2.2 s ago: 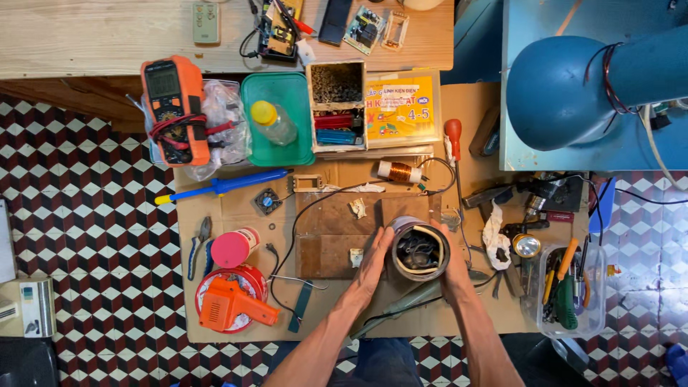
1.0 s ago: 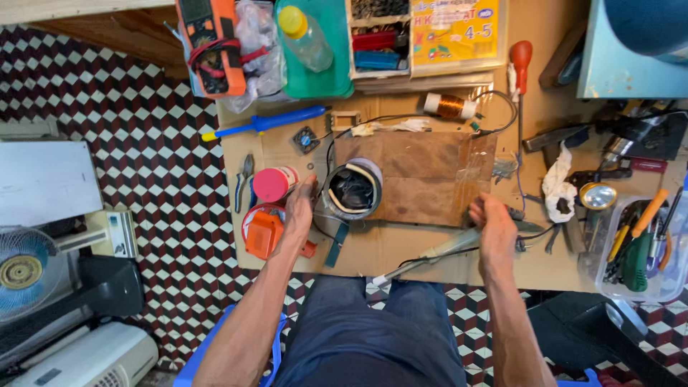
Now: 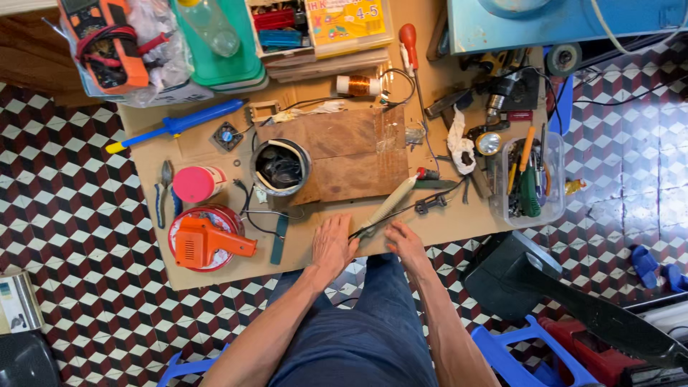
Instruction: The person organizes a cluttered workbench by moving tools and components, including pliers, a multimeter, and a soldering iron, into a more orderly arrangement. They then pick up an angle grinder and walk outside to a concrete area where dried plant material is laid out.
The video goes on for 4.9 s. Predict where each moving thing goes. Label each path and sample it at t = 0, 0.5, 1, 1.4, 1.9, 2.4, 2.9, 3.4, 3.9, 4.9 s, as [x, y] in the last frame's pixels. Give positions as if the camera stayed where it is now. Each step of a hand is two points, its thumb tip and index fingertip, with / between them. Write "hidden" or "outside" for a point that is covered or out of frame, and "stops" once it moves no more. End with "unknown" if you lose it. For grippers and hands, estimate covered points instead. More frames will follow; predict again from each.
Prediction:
long cream tube with white tip: [385, 207] [396, 230] [373, 219] [368, 224] stops
small black plug-like part: [430, 203] [430, 203] [406, 207] [457, 213] [503, 212] [513, 225] [475, 174] [450, 115] hidden hidden
black cable with alligator clips: [398, 212] [422, 205] [410, 204] [397, 193] [395, 189] [397, 178] [404, 180] [410, 192] [418, 178] [406, 165]
clear plastic tub of hardware: [531, 178] [531, 178] [531, 178] [531, 178] [531, 178] [531, 178] [531, 178] [531, 178] [531, 178] [522, 168]
left hand: [357, 242]/[350, 215] [392, 246]/[403, 222] [379, 232]/[387, 210] [368, 215]/[369, 197] [377, 206]/[371, 201] [393, 190]/[378, 186] [397, 193]/[390, 181] [397, 209]/[401, 198] [436, 204]/[430, 201] [404, 174]/[395, 182]
right hand: [388, 231]/[389, 223] [449, 224]/[439, 219] [425, 204]/[427, 214] [488, 219]/[482, 214] [573, 229]/[556, 227] [577, 245]/[563, 240] [532, 199]/[522, 185] [488, 143]/[497, 118] [443, 183]/[427, 196] [542, 196]/[555, 197]

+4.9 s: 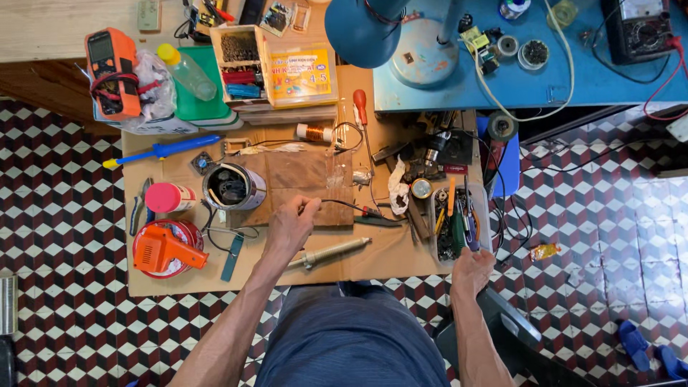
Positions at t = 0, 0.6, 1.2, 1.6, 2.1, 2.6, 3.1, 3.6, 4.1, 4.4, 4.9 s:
black cable with alligator clips: [344, 204] [330, 229] [359, 255] [339, 243] [353, 181] [318, 178] stops
yellow-handled pliers: [440, 219] [440, 219] [440, 219] [440, 219] [440, 219] [440, 219] [440, 219] [443, 217] [417, 225] [364, 211] [357, 199]
bunch of orange and green knives: [455, 216] [455, 216] [455, 216] [455, 216] [455, 216] [455, 216] [452, 212] [453, 206] [481, 220] [445, 218] [384, 197]
left hand: [316, 201]/[314, 209] [301, 233]/[303, 249] [317, 287]/[308, 294] [301, 241]/[297, 240] [333, 149]/[331, 145] [367, 225]/[368, 202] [443, 232]/[437, 222] [452, 227]/[440, 233] [416, 249]/[414, 257] [365, 228]/[364, 234] [354, 218]/[348, 212]
right hand: [470, 249]/[485, 252] [462, 267]/[465, 261] [463, 263]/[463, 261] [464, 267]/[461, 264] [466, 263]/[458, 268] [448, 222]/[479, 209] [453, 228]/[471, 208] [453, 223]/[467, 210] [471, 211]/[470, 207] [434, 217]/[435, 208] [379, 200]/[386, 186]

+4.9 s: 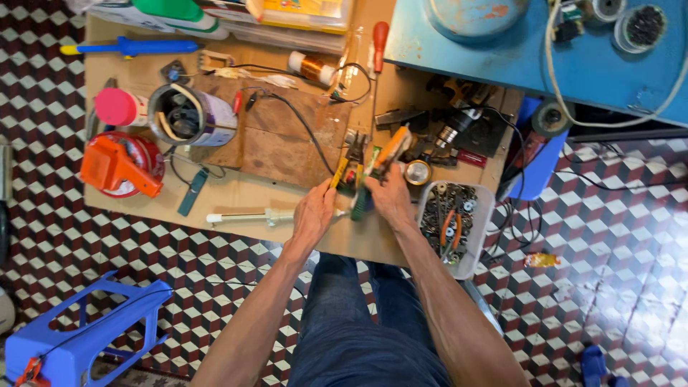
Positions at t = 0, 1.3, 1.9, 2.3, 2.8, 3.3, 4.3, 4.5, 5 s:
bunch of orange and green knives: [378, 170] [362, 167] [378, 164] stops
thin metal blades and tweezers: hidden hidden hidden [462, 237] [451, 218] [444, 211] [454, 234] [443, 223] [384, 224]
left hand: [332, 190]/[330, 179] [358, 203]/[347, 188] [361, 222]/[356, 203] [397, 252]/[397, 238] [407, 259]/[408, 246] [417, 252]/[417, 242] [440, 232]/[439, 222] [448, 228]/[448, 235] [387, 202]/[397, 209]
right hand: [367, 178]/[383, 160] [451, 227]/[455, 219] [394, 225]/[401, 203] [457, 251]/[467, 248] [457, 243]/[460, 244] [437, 223]/[448, 222] [455, 234]/[449, 236] [437, 242]/[439, 235] [469, 250]/[475, 241]

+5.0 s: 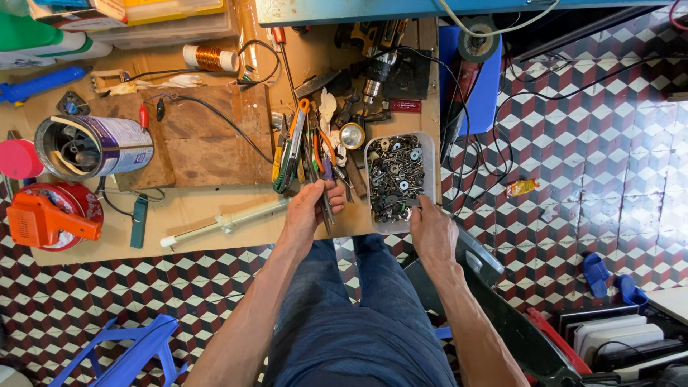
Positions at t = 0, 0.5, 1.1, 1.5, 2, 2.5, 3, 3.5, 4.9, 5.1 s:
thin metal blades and tweezers: [324, 204] [330, 209] [331, 216] [336, 219] [343, 221] [330, 189] [314, 167] [335, 209] [328, 172] [345, 183]
left hand: [319, 181]/[334, 186] [319, 186]/[338, 193] [320, 186]/[342, 194] [325, 192]/[346, 200] [332, 197]/[354, 206] [317, 162]/[335, 166] [326, 157]/[325, 151] [334, 201]/[342, 197] [321, 165]/[336, 162] [338, 177]/[358, 177]
right hand: [417, 208]/[422, 198] [411, 203]/[412, 194] [411, 208]/[408, 204] [393, 215]/[404, 219] [400, 209]/[409, 210] [409, 207]/[402, 204] [416, 212]/[409, 206] [447, 207]/[440, 203] [428, 213]/[423, 210] [408, 206]/[404, 199]

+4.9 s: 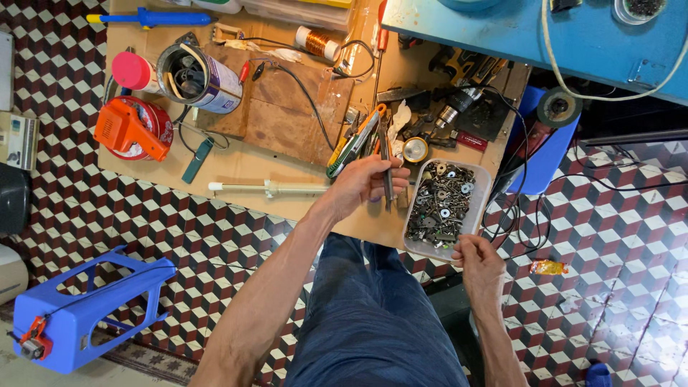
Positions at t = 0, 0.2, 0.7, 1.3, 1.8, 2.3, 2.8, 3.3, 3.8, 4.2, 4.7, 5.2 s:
long cream tube with white tip: [272, 188] [272, 188] [272, 188] [272, 188] [272, 188] [272, 188] [272, 188] [272, 188] [272, 188] [272, 188] [272, 188] [251, 178]
clear plastic tub of hardware: [446, 209] [446, 209] [453, 205] [445, 221] [487, 275] [434, 236] [430, 215] [436, 200] [442, 200] [444, 206] [441, 194] [437, 196]
thin metal blades and tweezers: [386, 170] [399, 184] [426, 234] [381, 176] hidden hidden hidden hidden hidden hidden hidden hidden
hammer with wooden handle: [404, 99] [404, 99] [404, 99] [404, 99] [401, 95] [393, 65] [396, 49] stops
round gold and black headlamp: [415, 149] [415, 149] [415, 149] [415, 149] [415, 149] [415, 149] [410, 147] [399, 139] [398, 127] [402, 143] stops
left hand: [383, 161]/[396, 164] [395, 176]/[413, 182] [434, 234]/[433, 235] [376, 184]/[375, 173] [397, 208]/[404, 185] [363, 172]/[379, 155] [393, 173]/[386, 142] [406, 148]/[392, 125] [395, 134]/[389, 121] [379, 158]/[379, 145] [307, 205]/[312, 206] [298, 178]/[287, 165]
right hand: [465, 240]/[460, 236] [451, 224]/[448, 218] [481, 222]/[475, 218] [469, 251]/[470, 242] [493, 311]/[497, 303] [460, 265]/[461, 253] [449, 245]/[460, 232] [463, 243]/[489, 222] [452, 233]/[479, 206] [447, 235]/[472, 206] [447, 231]/[463, 207] [443, 236]/[457, 215]

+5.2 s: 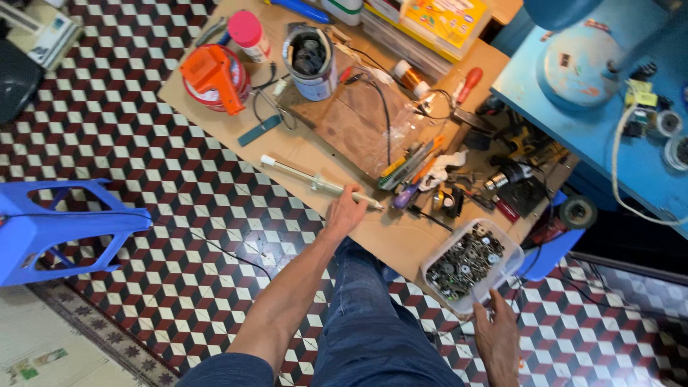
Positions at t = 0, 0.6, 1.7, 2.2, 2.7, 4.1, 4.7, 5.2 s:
long cream tube with white tip: [320, 183] [316, 167] [333, 169] stops
clear plastic tub of hardware: [472, 267] [486, 285] [465, 263] [463, 255] [460, 255] stops
left hand: [362, 201]/[355, 185] [345, 191]/[340, 171] [427, 235]/[425, 231] [412, 263]/[414, 261] [415, 271]/[414, 257] [439, 284]/[446, 268] [454, 287]/[447, 274] [449, 278]/[445, 265]
right hand: [476, 304]/[491, 290] [482, 309]/[497, 304] [445, 305]/[437, 302] [465, 276]/[464, 273] [440, 265]/[444, 265] [493, 281]/[493, 270] [491, 281]/[491, 271] [479, 287]/[478, 277]

